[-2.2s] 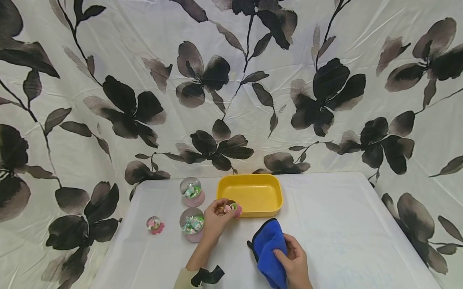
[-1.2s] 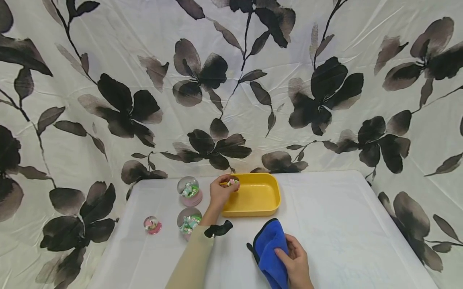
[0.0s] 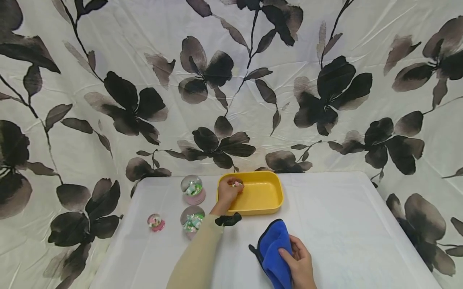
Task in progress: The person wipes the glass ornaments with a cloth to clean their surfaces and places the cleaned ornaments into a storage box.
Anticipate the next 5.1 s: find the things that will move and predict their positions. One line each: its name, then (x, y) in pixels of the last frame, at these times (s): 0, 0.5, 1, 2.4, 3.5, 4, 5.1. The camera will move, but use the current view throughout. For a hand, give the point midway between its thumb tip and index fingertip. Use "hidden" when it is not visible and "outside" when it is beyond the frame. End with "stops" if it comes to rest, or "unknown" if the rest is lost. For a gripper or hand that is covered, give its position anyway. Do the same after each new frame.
large snow globe with pale pink base: (193, 222) (193, 222) (193, 222) (196, 219) (197, 225) (208, 223) (216, 228)
left hand: (233, 181) (231, 179) (226, 183) (187, 219) (194, 226) (205, 224) (209, 227)
right hand: (273, 239) (273, 236) (269, 237) (273, 230) (275, 236) (275, 234) (276, 229)

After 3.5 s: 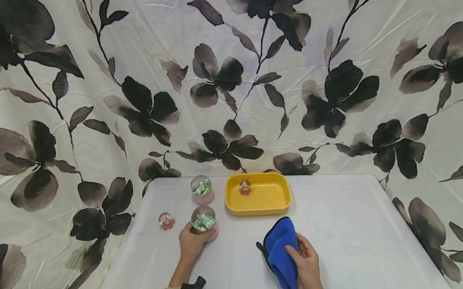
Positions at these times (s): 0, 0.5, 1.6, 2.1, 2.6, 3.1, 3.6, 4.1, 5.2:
large snow globe with pale pink base: (205, 222) (215, 220) (223, 225) (241, 234) (250, 236) (253, 240) (258, 236) (253, 236) (257, 241)
blue cleaning cloth: (281, 251) (280, 249) (281, 244) (279, 242) (272, 241) (274, 246) stops
left hand: (202, 223) (213, 221) (216, 223) (233, 232) (244, 234) (248, 238) (245, 230) (240, 232) (246, 238)
right hand: (280, 236) (280, 233) (282, 228) (278, 226) (266, 227) (263, 228) (274, 223) (269, 220) (265, 225)

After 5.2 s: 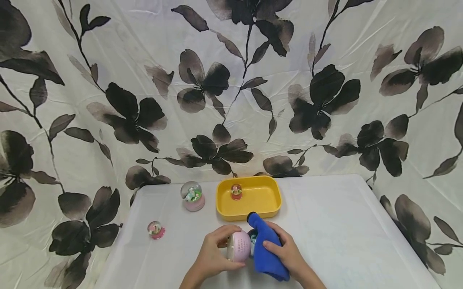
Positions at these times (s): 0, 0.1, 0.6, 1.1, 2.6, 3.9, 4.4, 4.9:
large snow globe with pale pink base: (248, 246) (249, 245) (251, 235) (250, 236) (247, 246) (241, 245) (241, 249) (249, 245)
blue cleaning cloth: (267, 248) (268, 247) (272, 234) (268, 240) (267, 246) (261, 255) (264, 250) (272, 244)
left hand: (237, 243) (237, 241) (236, 233) (239, 234) (232, 243) (235, 245) (229, 242) (233, 241)
right hand: (256, 229) (259, 226) (271, 217) (262, 222) (263, 229) (248, 235) (255, 229) (269, 228)

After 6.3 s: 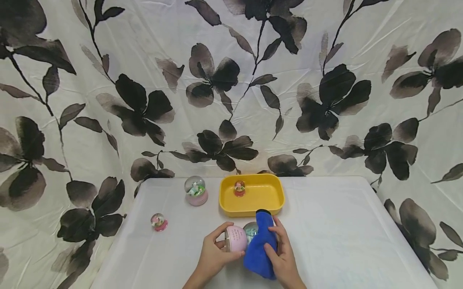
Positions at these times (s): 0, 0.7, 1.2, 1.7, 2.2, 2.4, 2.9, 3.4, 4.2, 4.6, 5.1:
large snow globe with pale pink base: (245, 237) (243, 241) (241, 246) (246, 246) (245, 246) (245, 244) (247, 247) (246, 235) (243, 233) (237, 241) (242, 244)
blue cleaning cloth: (261, 246) (262, 252) (264, 257) (267, 250) (267, 252) (266, 250) (268, 250) (268, 234) (263, 237) (259, 248) (264, 247)
left hand: (233, 235) (233, 237) (236, 246) (236, 242) (233, 243) (232, 242) (234, 241) (233, 228) (237, 230) (232, 238) (231, 237)
right hand: (257, 231) (248, 238) (247, 241) (256, 229) (255, 238) (253, 238) (253, 235) (258, 217) (252, 222) (244, 234) (247, 231)

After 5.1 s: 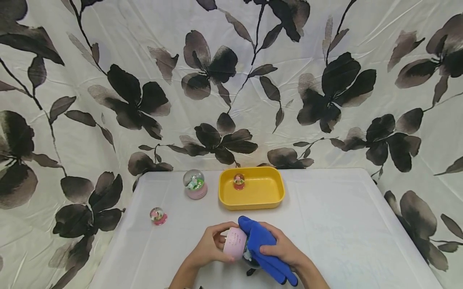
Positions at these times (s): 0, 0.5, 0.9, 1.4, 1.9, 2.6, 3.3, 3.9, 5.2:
large snow globe with pale pink base: (242, 246) (244, 239) (245, 233) (244, 231) (242, 237) (243, 253) (243, 233) (241, 239) (231, 228)
blue cleaning cloth: (265, 249) (268, 239) (267, 235) (263, 233) (263, 239) (266, 251) (262, 238) (260, 240) (252, 247)
left hand: (231, 239) (231, 230) (231, 226) (236, 228) (237, 236) (230, 245) (230, 233) (236, 234) (230, 224)
right hand: (247, 232) (258, 217) (258, 215) (256, 215) (250, 221) (247, 232) (259, 216) (250, 222) (249, 221)

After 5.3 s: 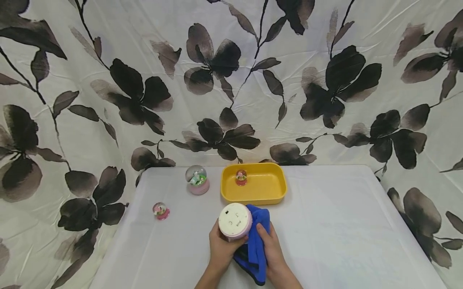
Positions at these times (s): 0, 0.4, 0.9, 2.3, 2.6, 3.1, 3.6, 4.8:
large snow globe with pale pink base: (235, 223) (233, 222) (238, 230) (249, 233) (251, 231) (250, 226) (246, 226) (241, 231)
blue cleaning cloth: (256, 242) (266, 233) (269, 230) (266, 244) (270, 241) (272, 236) (265, 234) (263, 242)
left hand: (233, 219) (228, 221) (235, 231) (248, 234) (248, 228) (241, 216) (236, 214) (240, 222)
right hand: (253, 216) (266, 213) (260, 216) (251, 224) (258, 218) (265, 211) (257, 216) (247, 228)

